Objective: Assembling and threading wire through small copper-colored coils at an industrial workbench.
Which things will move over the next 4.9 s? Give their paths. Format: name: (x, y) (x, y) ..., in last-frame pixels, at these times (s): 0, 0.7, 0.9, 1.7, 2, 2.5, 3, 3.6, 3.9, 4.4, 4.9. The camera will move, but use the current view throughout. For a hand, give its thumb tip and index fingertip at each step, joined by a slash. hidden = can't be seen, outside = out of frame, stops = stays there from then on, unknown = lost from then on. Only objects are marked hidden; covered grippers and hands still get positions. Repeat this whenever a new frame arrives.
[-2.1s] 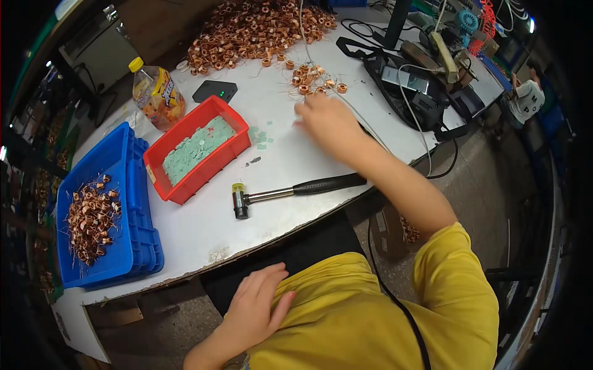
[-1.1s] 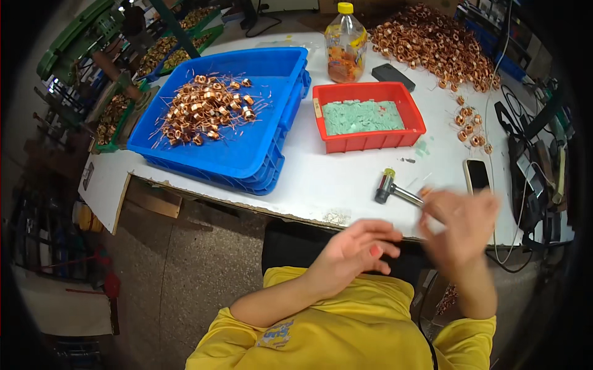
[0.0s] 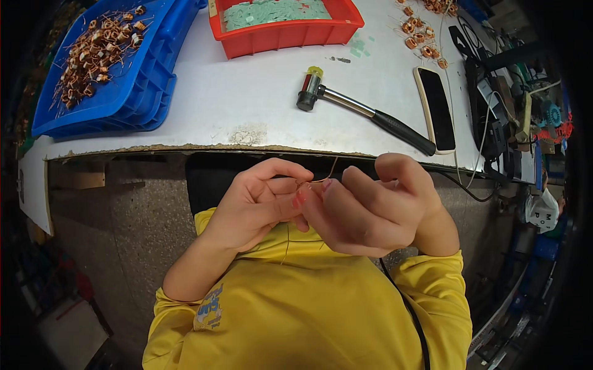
copper-wound ring coil: (304, 188) (307, 206) (317, 218) (292, 173) (293, 195) (297, 188) (297, 195) (301, 192) (282, 171) (274, 172) (286, 168)
left hand: (300, 202)/(309, 176) (291, 215)/(304, 194) (296, 225)/(314, 208) (276, 185)/(283, 153) (274, 198)/(283, 167) (286, 200)/(293, 167) (306, 210)/(290, 186) (309, 203)/(284, 189) (291, 179)/(260, 170) (284, 174)/(273, 168) (296, 176)/(286, 145)
right hand: (318, 193)/(318, 193) (349, 232)/(353, 217) (316, 120)/(323, 148) (270, 249)/(293, 232) (328, 237)/(347, 226) (321, 261)/(332, 247) (331, 179)/(328, 190) (328, 167)/(334, 175) (316, 207)/(313, 209) (300, 208)/(292, 204) (339, 185)/(332, 180)

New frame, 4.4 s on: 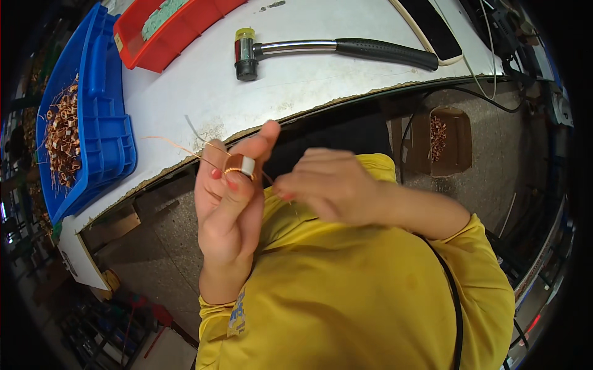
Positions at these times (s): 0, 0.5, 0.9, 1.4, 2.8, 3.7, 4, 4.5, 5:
small black-handled mallet: (334, 45) (334, 45) (334, 45) (334, 45) (334, 45) (334, 45) (334, 45) (334, 45) outside
copper-wound ring coil: (240, 167) (243, 161) (283, 175) (291, 182) (278, 175) (287, 175) (293, 176) (273, 168) (264, 170)
left hand: (237, 172)/(232, 166) (255, 166)/(236, 135) (301, 183)/(293, 151) (300, 199)/(304, 192) (278, 193)/(292, 186) (287, 197)/(297, 176) (294, 201)/(304, 177) (279, 175)/(291, 182) (267, 174)/(286, 181)
right hand: (295, 187)/(281, 189) (316, 153)/(304, 150) (285, 164)/(297, 181) (334, 68)/(334, 105) (304, 178)/(294, 170) (313, 180)/(287, 186) (310, 183)/(291, 179) (361, 44)/(362, 19) (380, 28)/(374, 25)

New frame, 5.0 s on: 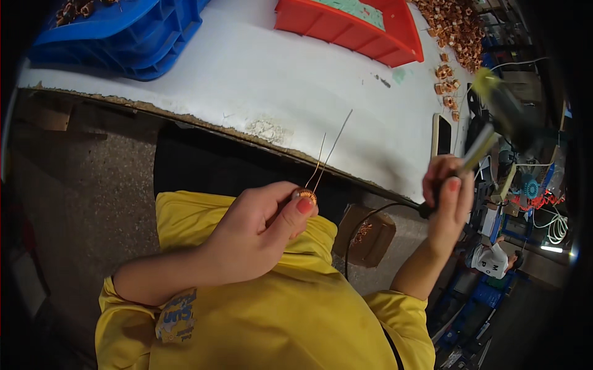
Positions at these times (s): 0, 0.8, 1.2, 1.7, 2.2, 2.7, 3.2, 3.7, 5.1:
small black-handled mallet: (471, 157) (397, 188) (381, 175) (406, 171) (413, 138) (387, 126) (391, 132) (399, 144) (399, 144)
copper-wound ring coil: (304, 198) (300, 151) (303, 141) (314, 142) (309, 157) (308, 158) (319, 163) (323, 171) hidden
left hand: (312, 205)/(314, 218) (288, 164)/(297, 165) (299, 154)/(310, 156) (304, 153)/(316, 154) (306, 164)/(312, 164) (299, 174)/(302, 163) (315, 174)/(303, 174) (324, 187)/(314, 179) (286, 198)/(302, 181)
right hand: (441, 170)/(434, 161) (395, 209)/(398, 210) (396, 190)/(396, 192) (398, 185)/(400, 182) (411, 151)/(407, 153) (392, 145)/(401, 144) (388, 146)/(400, 145) (387, 147)/(399, 147) (432, 85)/(439, 82)

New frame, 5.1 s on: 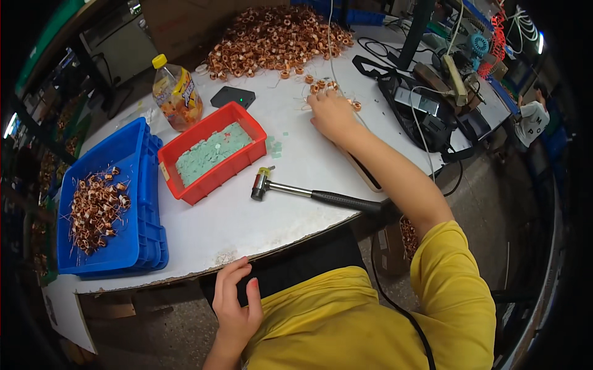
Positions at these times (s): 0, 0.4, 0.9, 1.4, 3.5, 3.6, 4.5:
copper-wound ring coil: hidden (320, 88) (347, 78) (271, 224) (270, 280) (271, 281) (276, 277)
left hand: (253, 284)/(250, 272) (250, 288)/(248, 276) (254, 283)/(256, 276) (266, 250)/(267, 227) (264, 292)/(258, 273) (265, 294)/(260, 275) (282, 287)/(271, 269)
right hand: (315, 112)/(317, 104) (322, 106)/(323, 95) (351, 75)/(349, 77) (281, 228)/(282, 226) (294, 290)/(303, 280) (295, 295)/(303, 284) (284, 272)/(287, 259)

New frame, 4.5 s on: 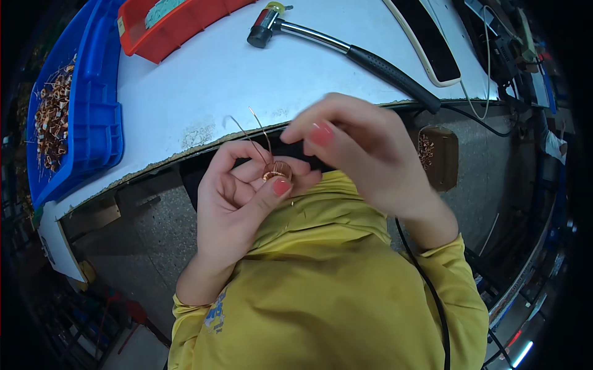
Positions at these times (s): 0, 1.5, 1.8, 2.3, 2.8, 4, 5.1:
copper-wound ring coil: (277, 174) (250, 173) (236, 149) (267, 159) (286, 185) (257, 178) (275, 176)
left hand: (284, 193)/(270, 158) (242, 172)/(242, 152) (228, 159)/(221, 130) (280, 162)/(265, 127) (291, 199)/(300, 186) (255, 193)/(273, 160) (272, 189)/(293, 178)
right hand: (295, 171)/(302, 145) (305, 180)/(295, 177) (280, 199)/(272, 189) (274, 164)/(276, 169) (303, 117)/(313, 149) outside (298, 191)/(286, 173)

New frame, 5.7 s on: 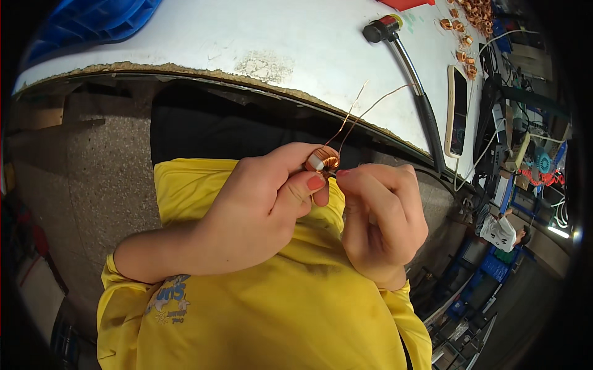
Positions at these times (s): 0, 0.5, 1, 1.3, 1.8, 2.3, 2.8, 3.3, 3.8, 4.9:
small black-handled mallet: (419, 92) (419, 92) (419, 92) (417, 95) (482, 111) (411, 157) (408, 146) (432, 146) (444, 139) (425, 98)
copper-wound ring coil: (323, 162) (325, 159) (329, 162) (315, 165) (301, 129) (316, 112) (325, 97) (329, 97) (334, 94) (331, 124)
left hand: (315, 180)/(335, 162) (315, 182)/(330, 161) (323, 182)/(339, 164) (321, 185)/(334, 170) (313, 146)/(326, 138) (301, 128)/(314, 131) (318, 118)/(328, 117) (324, 111)/(331, 118) (330, 107)/(330, 121) (326, 137)/(310, 138)
right hand: (350, 188)/(344, 180) (333, 185)/(333, 172) (434, 146)/(432, 130) (429, 119)/(435, 109) (462, 129)/(451, 123) (409, 180)/(408, 176) (410, 167)/(417, 161) (422, 168)/(423, 161) (426, 154)/(428, 148) (427, 116)/(438, 115)

